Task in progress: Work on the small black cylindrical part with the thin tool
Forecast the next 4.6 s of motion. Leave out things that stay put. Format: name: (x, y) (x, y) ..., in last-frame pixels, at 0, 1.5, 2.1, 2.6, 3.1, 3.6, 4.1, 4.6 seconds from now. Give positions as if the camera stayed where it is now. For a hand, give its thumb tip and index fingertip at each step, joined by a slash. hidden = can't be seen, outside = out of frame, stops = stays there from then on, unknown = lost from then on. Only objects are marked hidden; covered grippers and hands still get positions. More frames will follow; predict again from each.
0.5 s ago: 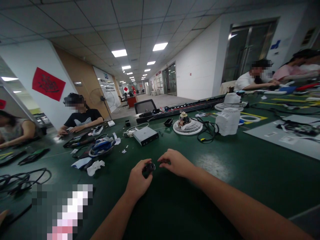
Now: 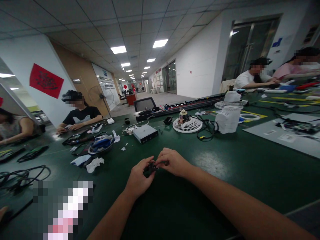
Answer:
small black cylindrical part: (149, 170) (147, 164) (148, 165) stops
thin screwdriver with red collar: (165, 163) (166, 154) (161, 155) stops
left hand: (152, 171)/(155, 158) (148, 168)/(149, 153) (149, 168)/(151, 155) stops
right hand: (158, 166)/(155, 167) (166, 146)/(164, 153) (161, 150)/(161, 155) (162, 150)/(161, 154) (162, 150)/(162, 155) (162, 149)/(162, 154) (162, 148)/(162, 154) (159, 154)/(158, 157)

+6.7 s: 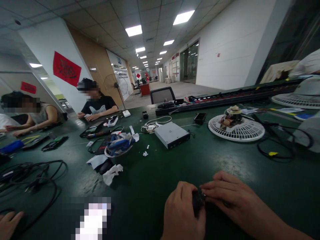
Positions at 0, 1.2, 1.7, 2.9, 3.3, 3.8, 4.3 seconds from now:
small black cylindrical part: (198, 199) (195, 206) (184, 191) (182, 193) stops
thin screwdriver with red collar: hidden (228, 193) (229, 176) (224, 196) (220, 193) (219, 194) (220, 186)
left hand: (195, 202)/(198, 194) (205, 214)/(206, 200) (192, 195)/(189, 184) (190, 196)/(186, 185) stops
right hand: (208, 197)/(201, 196) (206, 204)/(203, 201) (215, 179)/(215, 175) (225, 187)/(218, 192) (223, 188)/(217, 193) (221, 189)/(216, 191) (223, 180)/(216, 185)

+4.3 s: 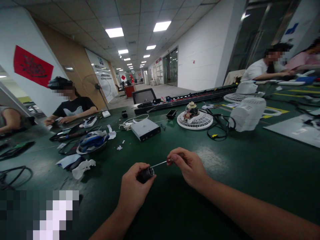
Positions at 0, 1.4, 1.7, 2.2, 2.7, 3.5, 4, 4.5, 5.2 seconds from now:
small black cylindrical part: (146, 175) (147, 175) (146, 175) (145, 174) (145, 174) (155, 181) (156, 184) (150, 175) (149, 176)
thin screwdriver with red collar: (169, 161) (167, 164) (167, 165) (169, 163) (178, 171) (176, 166) (177, 162) (177, 158) (168, 164)
left hand: (153, 176)/(150, 167) (153, 177)/(151, 168) (152, 177)/(151, 168) (151, 175)/(150, 167) (152, 175)/(151, 167) (164, 184)/(162, 174) (164, 190)/(166, 178) (154, 177)/(154, 169) (154, 177)/(153, 169)
right hand: (170, 155)/(168, 161) (167, 159)/(166, 165) (166, 159)/(166, 166) (169, 157)/(169, 163) (170, 194)/(170, 185) (161, 175)/(160, 180) (161, 181)/(169, 176) (172, 159)/(167, 156) (172, 158)/(168, 163)

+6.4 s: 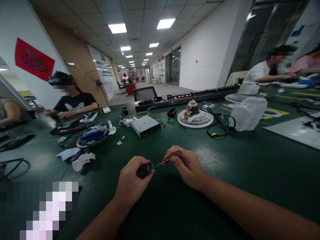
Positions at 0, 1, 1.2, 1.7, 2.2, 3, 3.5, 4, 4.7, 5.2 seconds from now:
small black cylindrical part: (145, 170) (145, 170) (145, 170) (145, 171) (147, 172) (144, 168) (150, 175) (153, 183) (156, 182) (147, 170)
thin screwdriver with red collar: (166, 161) (165, 158) (165, 161) (165, 163) (166, 160) (170, 165) (171, 167) (170, 165) (176, 164) (174, 149)
left hand: (150, 170)/(150, 165) (150, 171)/(150, 166) (150, 171)/(150, 167) (150, 171)/(150, 166) (151, 173)/(152, 167) (150, 170)/(149, 161) (156, 180)/(159, 167) (161, 190)/(163, 179) (159, 185)/(165, 174) (150, 172)/(153, 163)
right hand: (170, 156)/(165, 159) (168, 156)/(164, 158) (168, 157)/(164, 161) (167, 158)/(164, 162) (168, 156)/(164, 159) (163, 174)/(165, 167) (161, 174)/(158, 174) (163, 178)/(166, 170) (163, 173)/(163, 172) (170, 149)/(167, 150)

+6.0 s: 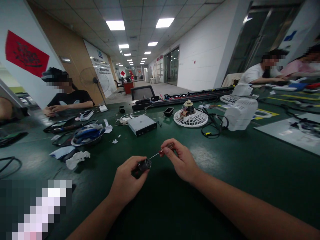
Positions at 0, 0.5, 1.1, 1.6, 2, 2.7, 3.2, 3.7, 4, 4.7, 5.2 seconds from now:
thin screwdriver with red collar: (162, 152) (164, 155) (165, 155) (164, 154) (163, 155) (184, 135) (192, 130) (214, 151) (176, 145) (165, 159) (164, 163)
small dark end cap: hidden hidden hidden hidden hidden hidden (208, 162) (205, 159) (191, 160) (156, 161) hidden
left hand: (146, 169)/(147, 159) (146, 171)/(149, 162) (147, 172)/(150, 163) (146, 172)/(150, 163) (146, 171)/(150, 162) (146, 171)/(149, 161) (146, 170)/(148, 161) (146, 169)/(148, 159) (145, 169)/(147, 159) (147, 172)/(151, 164) (149, 175)/(153, 166)
right hand: (164, 149)/(162, 149) (163, 149)/(163, 152) (165, 148)/(164, 152) (164, 151)/(163, 154) (164, 150)/(163, 153) (180, 133)/(180, 136) (187, 128)/(189, 132) (206, 159)/(212, 160) (169, 152)/(172, 150) (158, 166)/(157, 160) (155, 168)/(152, 168)

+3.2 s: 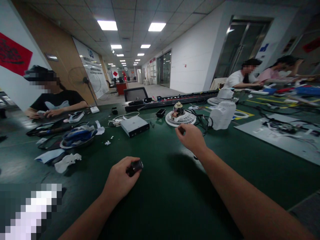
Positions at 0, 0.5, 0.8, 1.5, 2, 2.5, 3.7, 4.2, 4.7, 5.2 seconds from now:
thin screwdriver with red collar: (182, 130) (200, 148) (166, 144) (156, 157) (156, 161) (156, 152) stops
small dark end cap: (195, 158) (193, 156) (181, 157) (148, 160) hidden hidden hidden hidden hidden hidden
left hand: (139, 169)/(141, 161) (139, 168)/(141, 159) (138, 168)/(140, 159) (140, 171)/(143, 163) (142, 173)/(146, 165) (141, 172)/(145, 163) (139, 167)/(139, 158) (139, 167)/(140, 158) (139, 169)/(140, 160) (140, 169)/(141, 161)
right hand: (177, 128)/(178, 132) (194, 156)/(199, 156) (160, 151)/(163, 149) (150, 164)/(149, 159) (148, 167)/(145, 167) (150, 158)/(150, 156) (156, 146)/(154, 149) (156, 145)/(154, 147) (156, 144)/(155, 148) (154, 146)/(153, 150)

